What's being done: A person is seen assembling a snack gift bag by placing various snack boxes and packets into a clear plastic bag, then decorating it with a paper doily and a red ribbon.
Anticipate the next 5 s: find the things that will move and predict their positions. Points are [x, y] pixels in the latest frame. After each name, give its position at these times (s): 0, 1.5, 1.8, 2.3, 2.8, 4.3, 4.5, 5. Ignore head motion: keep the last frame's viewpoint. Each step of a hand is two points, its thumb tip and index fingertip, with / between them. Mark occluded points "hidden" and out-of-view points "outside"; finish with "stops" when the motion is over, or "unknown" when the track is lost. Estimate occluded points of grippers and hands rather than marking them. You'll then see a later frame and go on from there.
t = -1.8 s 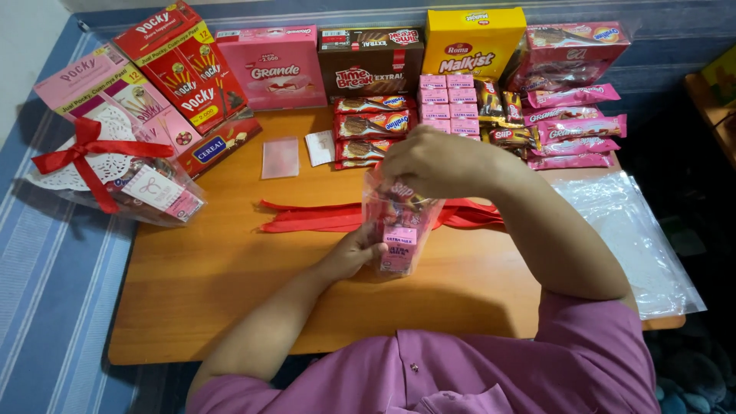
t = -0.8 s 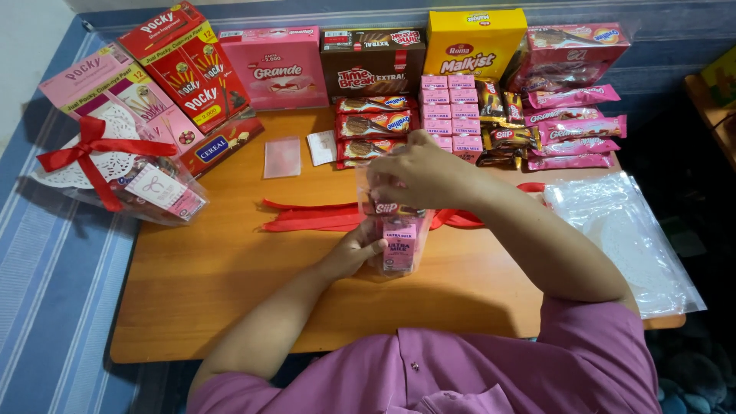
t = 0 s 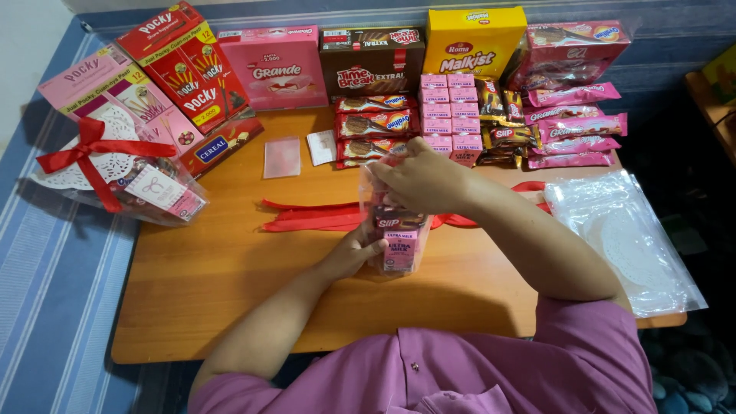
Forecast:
clear zip bag of snacks: [397, 222] [396, 205] [398, 205] [399, 204] [389, 197] [393, 192] [393, 190] [404, 199]
brown Siip snack packet: [398, 221] [396, 212] [398, 214] [398, 212] [390, 204] [392, 197] [391, 195] [401, 204]
left hand: [392, 237]/[390, 236] [382, 210]/[381, 196] [386, 214]/[383, 193] [398, 224]/[389, 223] [390, 223]/[384, 210] [386, 230]/[385, 217] [386, 227]/[386, 213] [392, 237]/[393, 228]
right hand: [385, 199]/[379, 172] [428, 204]/[418, 190] [424, 204]/[416, 206] [424, 199]/[419, 201] [414, 211]/[416, 191] [407, 225]/[419, 198] [410, 224]/[417, 196] [425, 215]/[433, 180]

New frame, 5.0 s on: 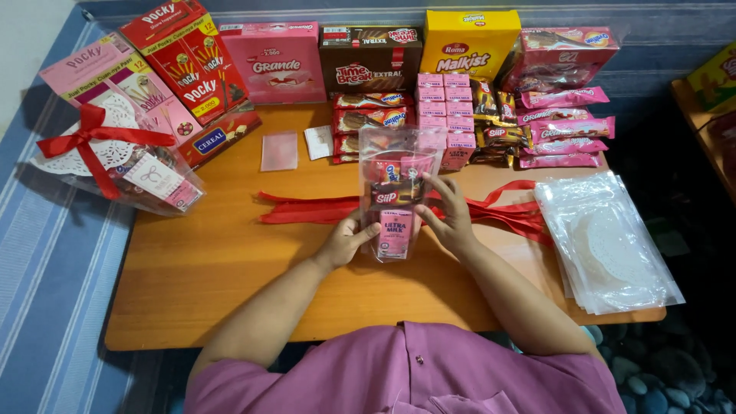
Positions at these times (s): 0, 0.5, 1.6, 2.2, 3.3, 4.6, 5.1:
clear zip bag of snacks: [398, 191] [397, 193] [373, 179] [375, 183] [378, 192] [388, 207] [385, 202]
brown Siip snack packet: [396, 195] [396, 196] [373, 184] [376, 188] [379, 197] [389, 213] [385, 207]
left hand: [386, 227]/[387, 219] [386, 225]/[389, 220] [367, 215]/[368, 192] [370, 220]/[365, 186] [373, 222]/[373, 190] [377, 229]/[374, 193] [372, 227]/[373, 198]
right hand: [418, 207]/[427, 174] [423, 201]/[429, 177] [396, 224]/[398, 198] [399, 216]/[410, 178] [411, 177]/[402, 135] [420, 198]/[395, 193] [416, 190]/[395, 172]

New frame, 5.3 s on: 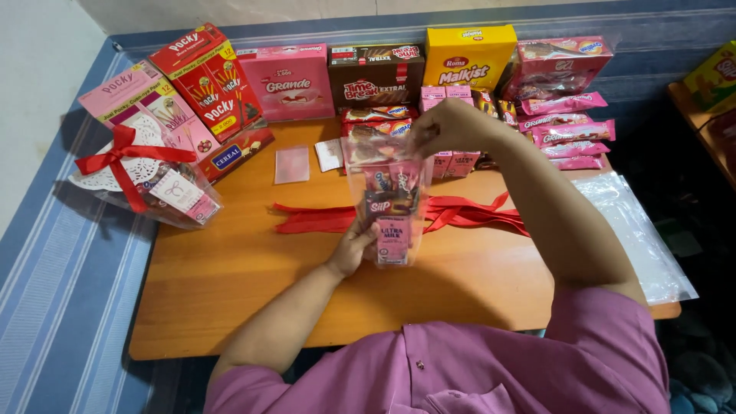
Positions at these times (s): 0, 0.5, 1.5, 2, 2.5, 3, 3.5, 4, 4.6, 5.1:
left hand: [384, 230]/[384, 203] [381, 223]/[372, 191] [390, 233]/[386, 202] [390, 233]/[385, 203] [396, 237]/[391, 207] [394, 239]/[389, 212] [388, 229]/[388, 205] [389, 216]/[395, 207] [387, 225]/[388, 204] [382, 230]/[382, 209]
right hand: [417, 164]/[410, 149] [414, 229]/[418, 187] [407, 239]/[418, 195] [408, 243]/[419, 194] [408, 244]/[417, 194] [413, 244]/[418, 193] [413, 235]/[421, 190] [413, 232]/[421, 191] [413, 234]/[420, 189] [449, 192]/[448, 186]

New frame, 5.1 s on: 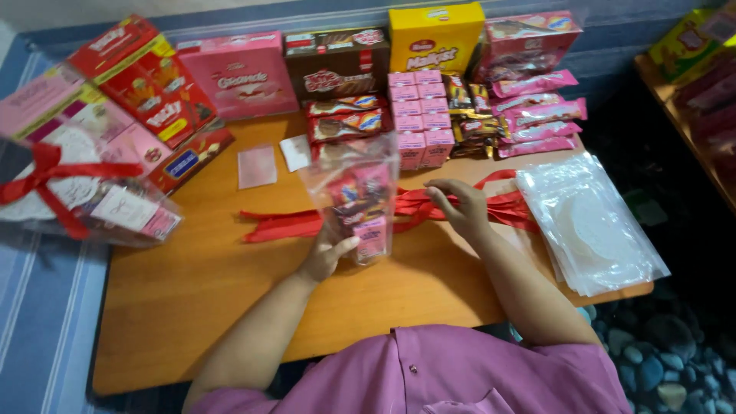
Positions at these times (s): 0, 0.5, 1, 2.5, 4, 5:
clear zip bag of snacks: [358, 200] [367, 229] [366, 242] [366, 242] [366, 242] [373, 225]
white gift card with bow print: [296, 153] [296, 153] [293, 151] [257, 161] [401, 212] hidden
left hand: [360, 236]/[359, 213] [372, 258]/[371, 228] [291, 175]/[295, 162] [254, 156]/[260, 143] [382, 265]/[380, 248] [391, 257]/[389, 227]
right hand: [427, 190]/[427, 183] [438, 196]/[426, 193] [442, 190]/[423, 191] [497, 152]/[471, 157] [416, 213]/[427, 143] [380, 194]/[363, 196]

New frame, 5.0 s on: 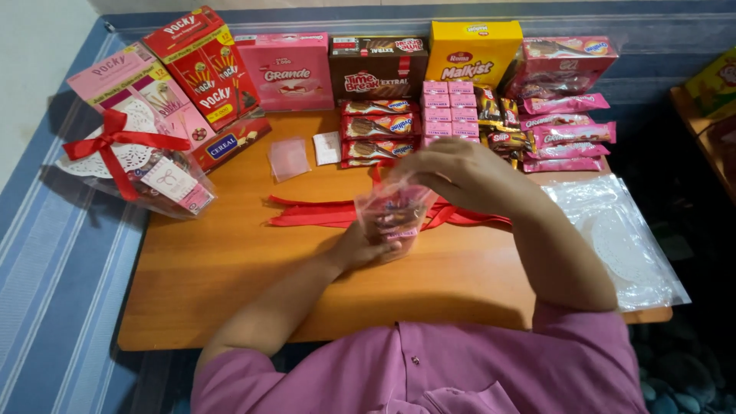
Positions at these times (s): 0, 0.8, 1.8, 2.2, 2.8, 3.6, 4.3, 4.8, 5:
clear zip bag of snacks: [393, 219] [405, 217] [405, 220] [406, 219] [408, 224] stops
white gift card with bow print: hidden [404, 177] [411, 214] [414, 211] [417, 222] [413, 223] stops
left hand: [407, 249]/[409, 221] [401, 246]/[400, 235] [403, 245]/[397, 241] [403, 250]/[400, 239] stops
right hand: [409, 177]/[393, 177] [399, 189]/[391, 168] [420, 209]/[399, 209] [418, 208]/[397, 213] [422, 215]/[396, 223] [425, 223]/[388, 232] [428, 228]/[399, 226] stops

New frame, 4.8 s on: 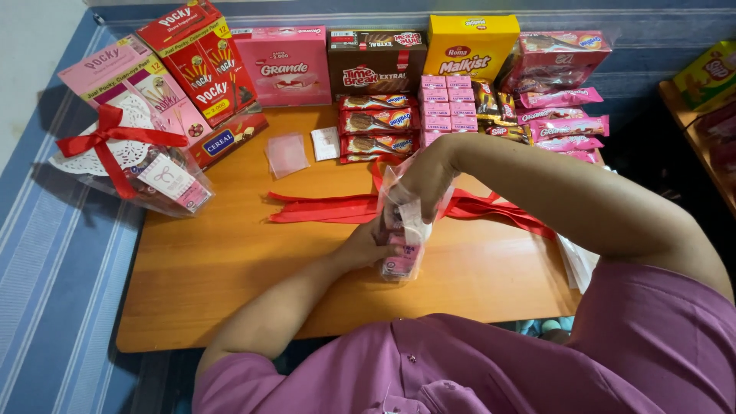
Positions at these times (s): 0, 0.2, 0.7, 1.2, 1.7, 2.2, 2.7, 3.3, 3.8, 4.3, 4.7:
clear zip bag of snacks: [407, 222] [405, 223] [405, 220] [405, 220] [403, 219] [403, 217] [398, 215] [391, 200] [398, 203] stops
white gift card with bow print: [414, 223] [413, 223] [414, 219] [411, 227] [412, 224] [408, 226] [403, 223] [395, 216] stops
left hand: [405, 257]/[402, 233] [405, 254]/[402, 230] [403, 247]/[401, 224] [403, 246]/[401, 228] [405, 255]/[403, 227] [405, 252]/[401, 225] [405, 241]/[399, 229] [398, 232]/[394, 214] [382, 182]/[378, 171] [376, 177]/[376, 189] [373, 177]/[372, 184]
right hand: [432, 227]/[397, 222] [426, 227]/[395, 221] [421, 222]/[399, 213] [409, 225]/[401, 208] [412, 214]/[400, 209] [411, 205]/[403, 202] [409, 171]/[397, 163] [421, 162]/[412, 162] [426, 167]/[419, 167] [430, 166]/[422, 171] [418, 168]/[418, 166]

